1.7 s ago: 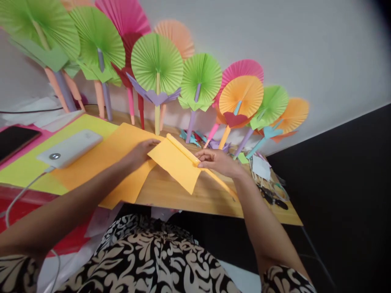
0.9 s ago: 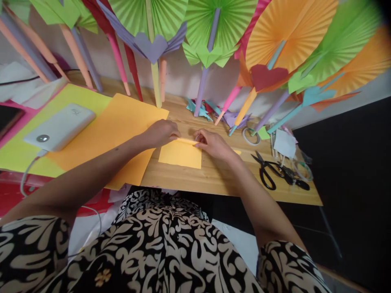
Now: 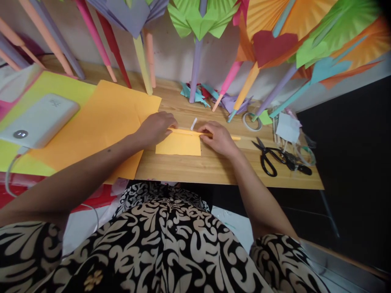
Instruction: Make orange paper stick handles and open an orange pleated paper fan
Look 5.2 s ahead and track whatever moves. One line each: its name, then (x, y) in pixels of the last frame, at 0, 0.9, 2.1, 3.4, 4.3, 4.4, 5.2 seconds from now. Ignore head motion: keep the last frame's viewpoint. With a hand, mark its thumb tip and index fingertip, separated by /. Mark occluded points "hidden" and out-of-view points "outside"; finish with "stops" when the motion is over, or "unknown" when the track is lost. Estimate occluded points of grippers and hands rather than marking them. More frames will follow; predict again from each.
orange paper sheet partly rolled around a paper stick: (182, 141) (184, 142) (184, 143) (186, 146) (190, 141) (191, 142) (205, 141)
left hand: (169, 130)/(175, 128) (171, 131)/(172, 135) (171, 135)/(170, 137) (172, 137)/(173, 139) (175, 137)/(178, 135) (176, 137)/(179, 134) (249, 131)/(248, 137)
right hand: (203, 136)/(198, 135) (201, 134)/(199, 138) (198, 137)/(196, 139) (199, 141)/(196, 141) (219, 155)/(214, 154) (228, 150)/(223, 149) (259, 101)/(259, 101)

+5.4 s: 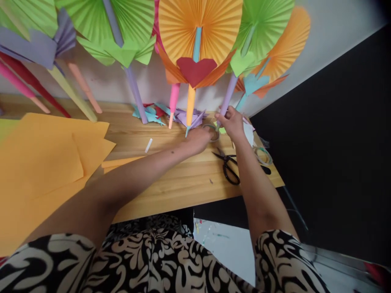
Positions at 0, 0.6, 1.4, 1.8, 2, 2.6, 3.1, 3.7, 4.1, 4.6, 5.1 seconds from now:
white tape roll: (211, 133) (213, 136) (172, 171) (158, 186) (159, 186) (147, 185) (141, 184) (138, 190) (134, 191) (135, 195) (139, 200)
green pleated fan with green heart and purple handle: (242, 63) (237, 68) (231, 75) stops
left hand: (207, 138)/(211, 140) (206, 137)/(207, 143) (144, 176)/(151, 172) (131, 198)/(132, 200) (128, 201)/(134, 198) (111, 199)/(118, 199) (97, 197)/(109, 202) (109, 195)/(113, 200) (98, 200)/(107, 210) (110, 204)/(117, 206) (112, 211)/(113, 213)

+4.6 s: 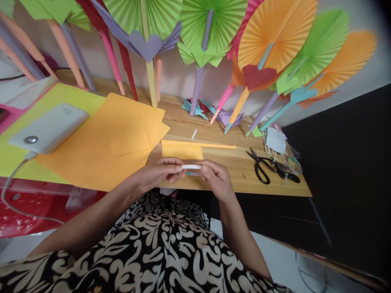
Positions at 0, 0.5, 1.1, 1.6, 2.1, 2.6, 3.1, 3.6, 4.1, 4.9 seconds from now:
white tape roll: (192, 169) (194, 174) (203, 157) (196, 165) (205, 159) (205, 160) (204, 161) (206, 164) stops
left hand: (185, 169)/(183, 173) (185, 174)/(181, 177) (179, 149)/(182, 153) (191, 163)/(193, 172) (185, 164)/(189, 161) (187, 169)/(190, 163) (186, 167)/(188, 163) (187, 167)/(189, 169) (192, 171)/(190, 171) (191, 170)/(188, 171)
right hand: (202, 165)/(191, 170) (206, 173)/(195, 180) (200, 169)/(195, 169) (221, 165)/(213, 158) (200, 173)/(197, 171) (194, 172)/(191, 171) (193, 172)/(190, 172) (194, 174)/(191, 175) stops

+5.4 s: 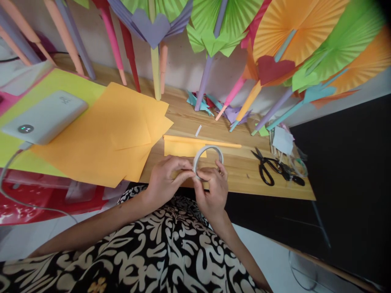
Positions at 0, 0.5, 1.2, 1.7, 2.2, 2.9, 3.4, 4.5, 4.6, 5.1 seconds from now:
white tape roll: (208, 164) (204, 163) (204, 165) (225, 181) (228, 157) (221, 155) stops
left hand: (195, 170)/(190, 170) (188, 167)/(188, 169) (186, 168)/(184, 175) (172, 162)/(171, 166) (164, 153)/(161, 157) (163, 154)/(159, 159) stops
right hand: (195, 174)/(194, 177) (194, 175)/(191, 177) (194, 177)/(191, 178) (224, 184)/(210, 177) (230, 157)/(216, 157) (228, 158)/(211, 157) (226, 158)/(211, 157) unknown

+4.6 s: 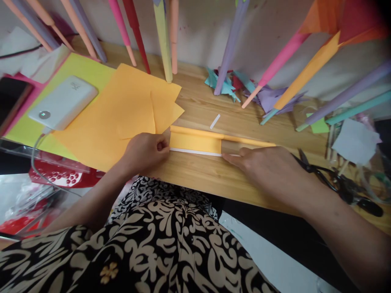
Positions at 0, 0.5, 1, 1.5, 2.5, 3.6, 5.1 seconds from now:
white tape roll: (237, 156) (238, 156) (238, 157) (237, 156) hidden hidden (254, 146)
black scissors: (320, 173) (320, 173) (320, 173) (320, 173) (320, 173) (320, 173) (312, 183)
left hand: (164, 149)/(163, 153) (165, 149)/(161, 153) (165, 148)/(162, 152) (166, 148)/(161, 149) (213, 191)/(214, 162) (177, 179)/(184, 156) (241, 146)/(237, 148)

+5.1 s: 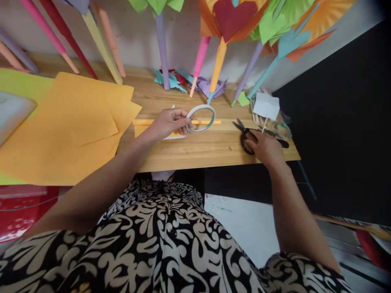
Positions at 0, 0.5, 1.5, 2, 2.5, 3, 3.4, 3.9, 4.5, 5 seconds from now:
white tape roll: (200, 119) (198, 117) (194, 115) (193, 115) (193, 115) (193, 115) (193, 114) (193, 111) (193, 112) (199, 108)
black scissors: (247, 137) (215, 164) (196, 157) (193, 157) (193, 157) (192, 158) (192, 158) (192, 160) (213, 167) (234, 140)
left hand: (192, 122)/(190, 124) (192, 120)/(189, 122) (190, 117)/(188, 120) (190, 117)/(189, 120) (191, 117)/(188, 120) (192, 116)/(188, 120) (193, 116)/(188, 120) (191, 113)/(186, 117) (189, 114)/(186, 117) (190, 109)/(187, 113)
right hand: (246, 139)/(248, 131) (212, 168)/(212, 152) (184, 149)/(190, 165) (180, 150)/(188, 165) (180, 150)/(187, 166) (180, 149)/(186, 166) (181, 149)/(186, 166) (182, 149)/(185, 159) (204, 156)/(201, 152) (230, 130)/(228, 122)

